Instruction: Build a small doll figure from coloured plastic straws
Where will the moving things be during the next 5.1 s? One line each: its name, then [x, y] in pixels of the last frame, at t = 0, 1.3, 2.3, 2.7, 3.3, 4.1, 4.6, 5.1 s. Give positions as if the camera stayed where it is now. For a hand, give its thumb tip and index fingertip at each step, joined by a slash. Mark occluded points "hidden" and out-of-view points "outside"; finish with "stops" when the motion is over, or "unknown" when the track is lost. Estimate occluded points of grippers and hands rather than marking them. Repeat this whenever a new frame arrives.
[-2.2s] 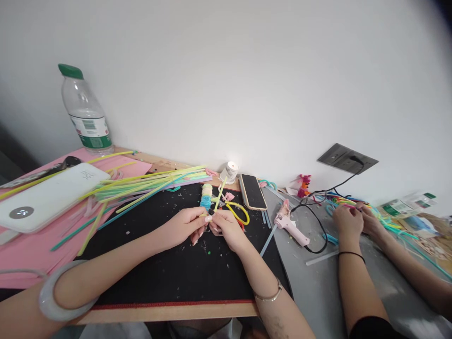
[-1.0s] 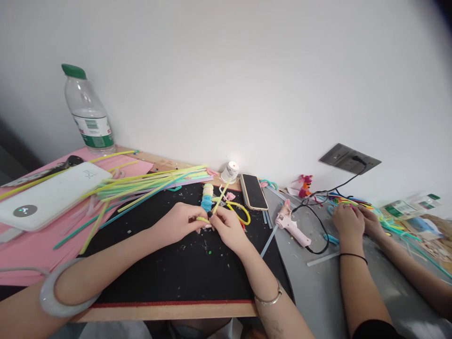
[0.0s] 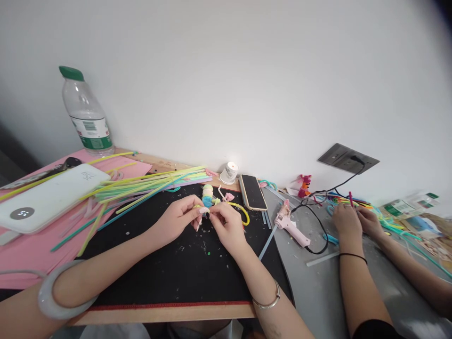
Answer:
pale yellow pipe cleaner piece: [203, 210] [206, 208] [201, 223] [199, 207] [195, 196] [183, 186] [186, 186] [194, 195]
red and yellow scissors: [238, 211] [238, 211] [238, 211] [238, 211] [227, 214] [231, 199] [225, 208] [216, 212]
left hand: [206, 208]/[202, 215] [206, 210]/[208, 211] [207, 219]/[199, 221] [203, 206]/[195, 208] [198, 195]/[193, 195] [186, 185]/[184, 184] [185, 186]/[186, 183] [193, 194]/[194, 193]
right hand: [211, 215]/[207, 216] [216, 211]/[210, 216] [211, 217]/[214, 225] [243, 201]/[240, 197] [234, 222]/[233, 212] [234, 212]/[238, 211] [219, 213]/[227, 210] [209, 219]/[219, 211]

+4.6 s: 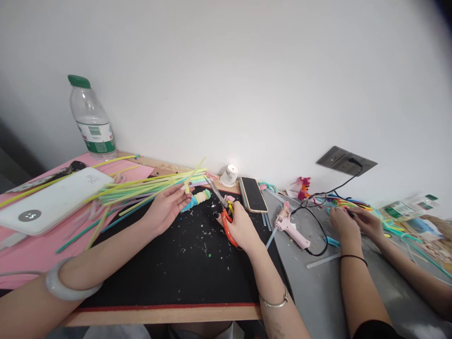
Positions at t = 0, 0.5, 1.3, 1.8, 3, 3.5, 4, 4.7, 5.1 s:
pale yellow pipe cleaner piece: [187, 188] [195, 198] [195, 199] [195, 199] [208, 221] [209, 217] [214, 211] [204, 224] [204, 227]
red and yellow scissors: [225, 210] [217, 213] [218, 213] [218, 213] [225, 212] stops
left hand: [186, 189]/[187, 186] [194, 196]/[195, 195] [197, 196]/[194, 197] [195, 197]/[195, 197] [212, 215]/[209, 213] [213, 218]/[205, 227] [201, 202]/[196, 212] [208, 221]/[193, 232] [208, 223]/[193, 232]
right hand: [219, 215]/[228, 212] [210, 221]/[220, 213] [214, 219]/[221, 211] [214, 219]/[223, 217] [213, 216]/[215, 228] [217, 214]/[216, 222] [220, 211]/[219, 217] [205, 225]/[209, 229] [205, 225]/[210, 233]

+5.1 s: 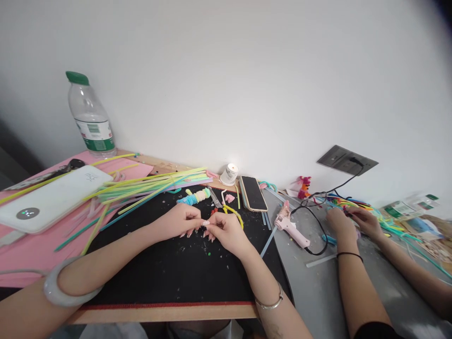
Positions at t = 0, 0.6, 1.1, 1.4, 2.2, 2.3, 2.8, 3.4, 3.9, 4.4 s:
left hand: [207, 221]/[192, 230] [207, 222]/[191, 231] [204, 218]/[188, 227] [202, 221]/[192, 227] [207, 225]/[196, 229] [207, 224]/[195, 228] [202, 223]/[194, 228] [204, 224]/[195, 230] [194, 199]/[193, 205] [192, 205]/[190, 196]
right hand: [204, 224]/[209, 231] [209, 227]/[211, 234] [219, 214]/[218, 223] [208, 221]/[210, 226] [210, 219]/[208, 225] [213, 217]/[211, 223] [207, 222]/[207, 228] [209, 221]/[207, 228] [221, 211]/[222, 217] [213, 217]/[211, 219]

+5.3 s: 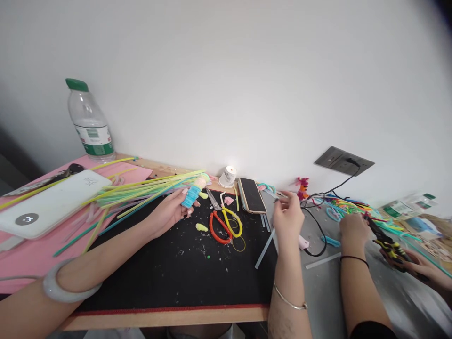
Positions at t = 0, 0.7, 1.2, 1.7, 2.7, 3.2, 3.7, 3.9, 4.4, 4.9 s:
blue, cream and green doll figure: [194, 193] [191, 189] [191, 192] [193, 191] [201, 195] [203, 197] stops
pink hot glue gun: [300, 240] [285, 221] [287, 201] [277, 199] [227, 213] [226, 214] [228, 217] [231, 215] [233, 212] [233, 211]
left hand: [190, 191]/[196, 190] [199, 199]/[198, 190] [186, 186]/[195, 195] [190, 190]/[194, 195] [207, 211]/[205, 196] [208, 212]/[208, 199] [205, 208]/[208, 204] stops
right hand: [279, 202]/[280, 193] [287, 220]/[287, 224] [287, 207]/[288, 205] [268, 206]/[263, 201] [223, 222]/[217, 209] [224, 223]/[228, 225] [226, 223]/[228, 224] [227, 221]/[232, 225] [227, 221]/[220, 209] [226, 220]/[221, 211]

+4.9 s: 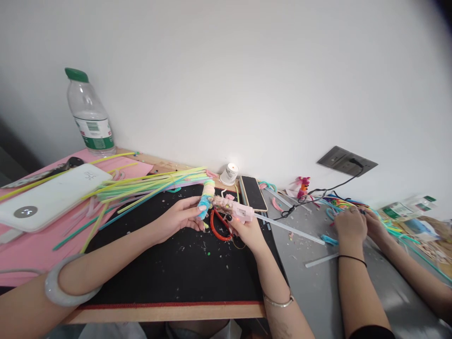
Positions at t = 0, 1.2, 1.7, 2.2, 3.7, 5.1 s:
pale yellow pipe cleaner piece: [206, 225] [206, 225] [206, 225] [206, 225] [212, 206] [211, 207]
blue, cream and green doll figure: [206, 197] [188, 182] [189, 183] [188, 183] [205, 195] [206, 197]
pink hot glue gun: [235, 209] hidden hidden [278, 213] [281, 223] [281, 223]
left hand: [207, 207]/[212, 203] [195, 193]/[193, 184] [197, 194]/[195, 184] [195, 193]/[193, 182] [207, 211]/[209, 196] [208, 214]/[210, 198]

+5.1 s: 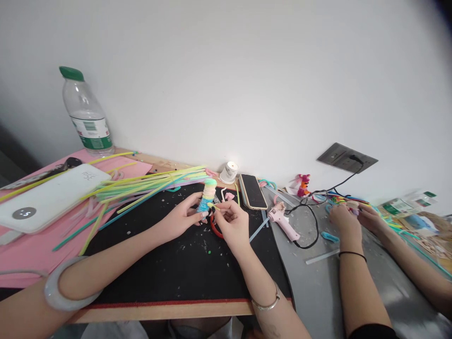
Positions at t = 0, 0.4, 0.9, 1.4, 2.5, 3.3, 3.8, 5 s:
right hand: [216, 210]/[216, 209] [216, 211]/[215, 210] [216, 212]/[215, 211] [214, 212]/[214, 211] [217, 210]/[216, 208] [216, 210]/[216, 210] [215, 211]/[216, 211] [216, 212]/[219, 224]

